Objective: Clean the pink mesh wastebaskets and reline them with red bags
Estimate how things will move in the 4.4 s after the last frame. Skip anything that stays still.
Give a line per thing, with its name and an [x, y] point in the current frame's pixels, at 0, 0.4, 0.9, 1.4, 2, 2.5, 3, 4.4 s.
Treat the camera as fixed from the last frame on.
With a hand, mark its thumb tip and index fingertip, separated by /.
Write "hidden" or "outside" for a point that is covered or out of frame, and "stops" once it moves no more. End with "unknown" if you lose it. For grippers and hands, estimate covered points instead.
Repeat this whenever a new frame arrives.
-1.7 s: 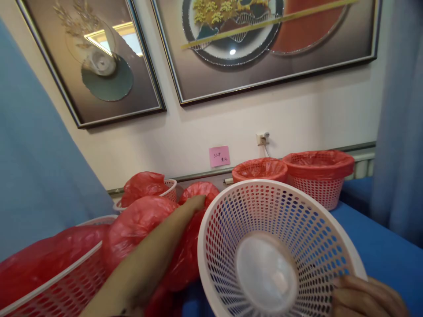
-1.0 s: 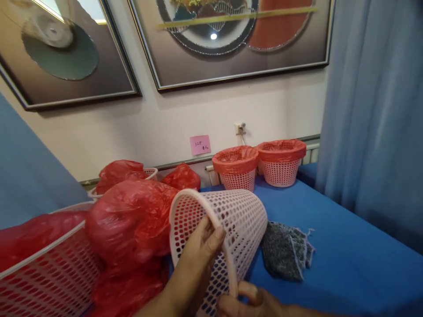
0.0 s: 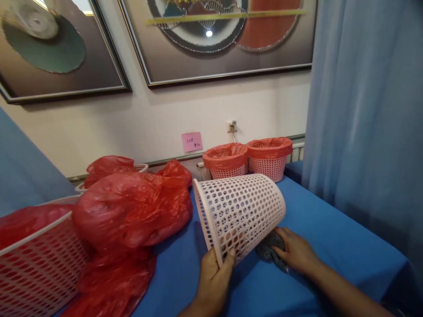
pink mesh wastebasket: [238, 214] [232, 211] [230, 206] [228, 206] [225, 206] [229, 206] stops
gray cleaning cloth: [273, 247] [303, 214] [234, 202] [227, 214] [251, 198] [271, 194] [244, 205] [238, 218]
left hand: [236, 245]/[238, 235] [236, 246]/[241, 238] [231, 228]/[230, 207] unknown
right hand: [277, 246]/[271, 230] [305, 219]/[312, 205] [241, 217]/[246, 197] [240, 243]/[229, 238] [255, 208]/[256, 192] [270, 192]/[272, 185] [254, 218]/[251, 202] [249, 240]/[244, 224]

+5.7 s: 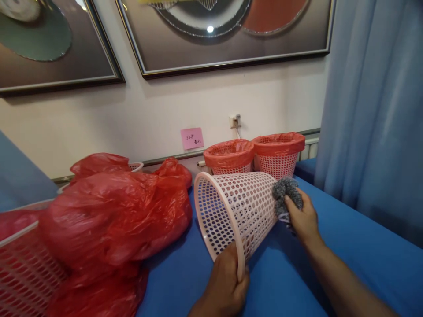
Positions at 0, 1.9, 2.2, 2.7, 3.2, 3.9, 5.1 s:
pink mesh wastebasket: [236, 214] hidden [238, 208] [237, 207] [235, 201] [229, 207] [232, 209]
gray cleaning cloth: [286, 198] [250, 241] [282, 198] [255, 215] [247, 235] [254, 226] [264, 222]
right hand: [286, 198]/[290, 188] [258, 258]/[249, 238] [284, 201]/[285, 188] [261, 233]/[261, 213] [252, 263]/[244, 240] [262, 239]/[259, 216] [270, 238]/[270, 213]

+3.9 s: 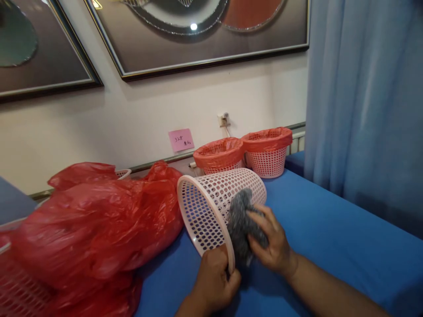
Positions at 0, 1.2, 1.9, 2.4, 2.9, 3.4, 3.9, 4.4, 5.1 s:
pink mesh wastebasket: [219, 209] [223, 210] [220, 211] [221, 211] [223, 210] [213, 209] [221, 212] [229, 208] [226, 208]
gray cleaning cloth: [243, 225] [252, 220] [267, 203] [268, 200] [255, 228] [239, 241] [273, 198] [246, 224] [252, 220]
left hand: [236, 269]/[233, 274] [250, 277]/[242, 266] [246, 262]/[245, 261] [241, 266]/[242, 267] [240, 273]/[246, 263] [229, 265]/[231, 232] [236, 275]/[242, 273] [229, 272]/[240, 263] [230, 267]/[241, 255]
right hand: [251, 237]/[247, 215] [259, 235]/[257, 212] [268, 196]/[268, 190] [269, 198]/[269, 190] [260, 238]/[256, 218] [250, 258]/[237, 238] [274, 194]/[273, 188] [253, 243]/[248, 223] [259, 235]/[253, 215]

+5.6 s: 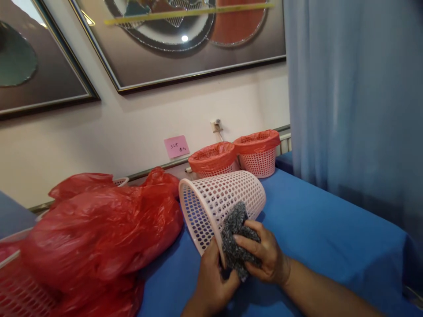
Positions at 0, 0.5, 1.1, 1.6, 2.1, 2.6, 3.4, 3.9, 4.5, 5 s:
pink mesh wastebasket: [220, 209] [214, 209] [208, 210] [210, 211] [209, 211] [209, 210] [213, 212] [215, 210] [217, 203] [213, 212]
gray cleaning cloth: [238, 238] [261, 207] [249, 200] [234, 218] [234, 229] [255, 201] [258, 198] [256, 198] [231, 238] [260, 195]
right hand: [246, 262]/[236, 239] [261, 202]/[257, 192] [250, 200]/[249, 186] [244, 230]/[236, 209] [244, 250]/[232, 226] [255, 199]/[251, 188] [257, 193]/[255, 185] [257, 197]/[254, 184] [243, 263]/[227, 238] [260, 193]/[256, 185]

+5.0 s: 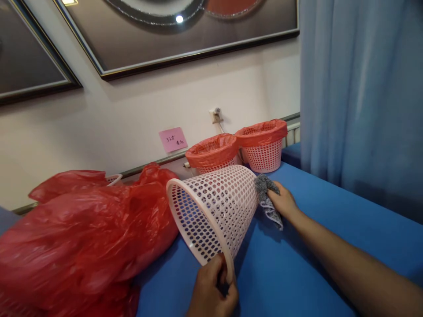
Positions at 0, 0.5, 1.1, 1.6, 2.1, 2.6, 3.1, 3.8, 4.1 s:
pink mesh wastebasket: [213, 214] [210, 212] [215, 209] [213, 212] [216, 206] [209, 216] [209, 216] [221, 210] [220, 210]
gray cleaning cloth: [266, 194] [249, 211] [248, 225] [257, 206] [237, 247] [264, 199] [254, 205] [272, 192] [266, 193]
left hand: [231, 281]/[229, 281] [230, 284]/[233, 282] [224, 281]/[240, 266] [221, 274]/[238, 249] [233, 277]/[231, 253] [231, 274]/[235, 268] [234, 282]/[238, 280] [231, 274]/[240, 268] [227, 270]/[238, 256]
right hand: [266, 191]/[261, 182] [256, 215]/[249, 195] [256, 236]/[246, 210] [259, 205]/[256, 184] [248, 277]/[228, 253] [262, 193]/[258, 188] [259, 207]/[253, 190] [271, 186]/[269, 179] [270, 195]/[267, 181]

